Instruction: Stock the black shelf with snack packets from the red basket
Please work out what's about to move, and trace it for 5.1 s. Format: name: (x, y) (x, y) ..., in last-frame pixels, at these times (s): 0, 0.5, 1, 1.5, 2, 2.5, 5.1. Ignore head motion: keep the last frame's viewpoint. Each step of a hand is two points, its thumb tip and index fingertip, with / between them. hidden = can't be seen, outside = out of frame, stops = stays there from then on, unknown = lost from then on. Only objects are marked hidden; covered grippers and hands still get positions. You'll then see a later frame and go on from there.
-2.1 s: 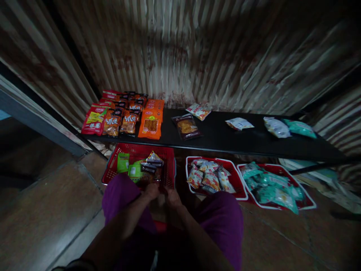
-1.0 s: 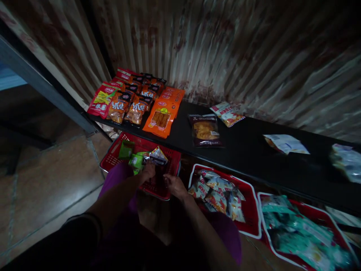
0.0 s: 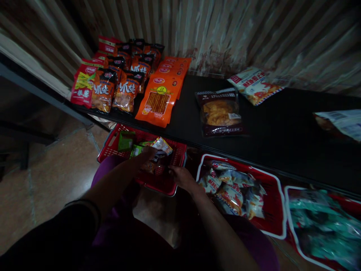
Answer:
dark brown snack packet with checkered top: (158, 163) (168, 159) (208, 160) (252, 162) (192, 162) (173, 152) (173, 165)
dark brown snack packet with checkered top: hidden (154, 161) (166, 141) (185, 134) (162, 145) (157, 162) (157, 162)
right hand: (170, 172)/(165, 168) (171, 172)/(179, 151) (195, 190)/(230, 156) (242, 194)/(285, 159) (182, 185)/(206, 155) (177, 164)/(183, 149) (168, 168)/(178, 161)

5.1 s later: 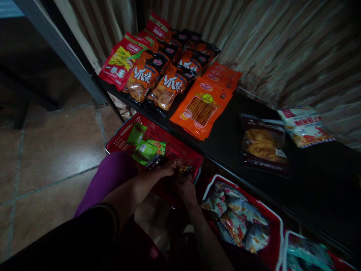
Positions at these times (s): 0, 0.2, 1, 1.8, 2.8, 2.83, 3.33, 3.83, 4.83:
dark brown snack packet with checkered top: (182, 175) (183, 175) (191, 204) outside (262, 249) (260, 245) (279, 234) (269, 232) (242, 240)
small white and orange snack packet: hidden (175, 159) (166, 147) stops
left hand: (176, 165)/(177, 165) (172, 163)/(173, 161) (194, 186)/(188, 178) outside/(278, 259) outside/(214, 259) outside/(213, 256) (209, 237)/(211, 238) (214, 237)/(215, 204) (209, 252)/(221, 224)
right hand: (178, 178)/(189, 173) (181, 179)/(193, 171) (214, 212)/(205, 200) outside/(291, 254) outside/(314, 250) outside/(312, 247) outside/(268, 255) outside/(255, 237) outside/(258, 231)

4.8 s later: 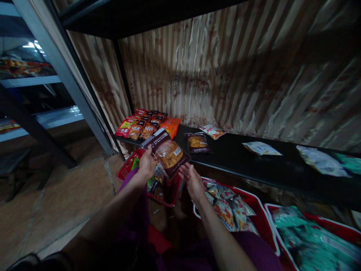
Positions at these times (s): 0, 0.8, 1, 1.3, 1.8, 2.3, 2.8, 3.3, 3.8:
dark brown snack packet with checkered top: (168, 154) (168, 157) (167, 158) (169, 165) (171, 172) (172, 169) (174, 152) (190, 156) (188, 156)
left hand: (152, 145)/(156, 144) (153, 143)/(155, 144) (154, 145)/(157, 146) (158, 150)/(158, 151) (163, 156)/(164, 157) (167, 153)/(167, 156) unknown
right hand: (190, 166)/(185, 163) (183, 170)/(183, 173) (188, 168)/(186, 165) (186, 168)/(183, 167) (184, 169)/(185, 169) (186, 169)/(187, 165) (170, 177)/(179, 160) (191, 164)/(193, 157) (196, 162)/(194, 159)

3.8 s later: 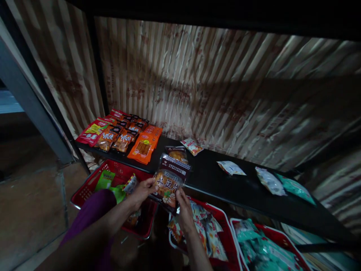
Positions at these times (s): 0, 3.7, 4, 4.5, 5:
dark brown snack packet with checkered top: (170, 181) (167, 139) stops
dark brown snack packet with checkered top: (177, 154) (177, 154) (177, 154) (177, 154) (186, 176)
left hand: (161, 187)/(161, 183) (166, 158)/(168, 150) (167, 158)/(169, 152) (167, 159)/(171, 156) (169, 169)/(171, 166)
right hand: (179, 190)/(175, 184) (172, 145)/(175, 142) (173, 145)/(177, 143) (177, 152)/(180, 147) (188, 170)/(195, 170)

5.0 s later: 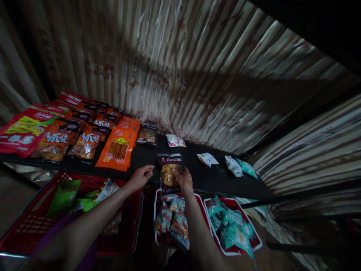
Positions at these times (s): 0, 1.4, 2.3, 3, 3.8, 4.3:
dark brown snack packet with checkered top: (170, 173) hidden outside outside outside outside

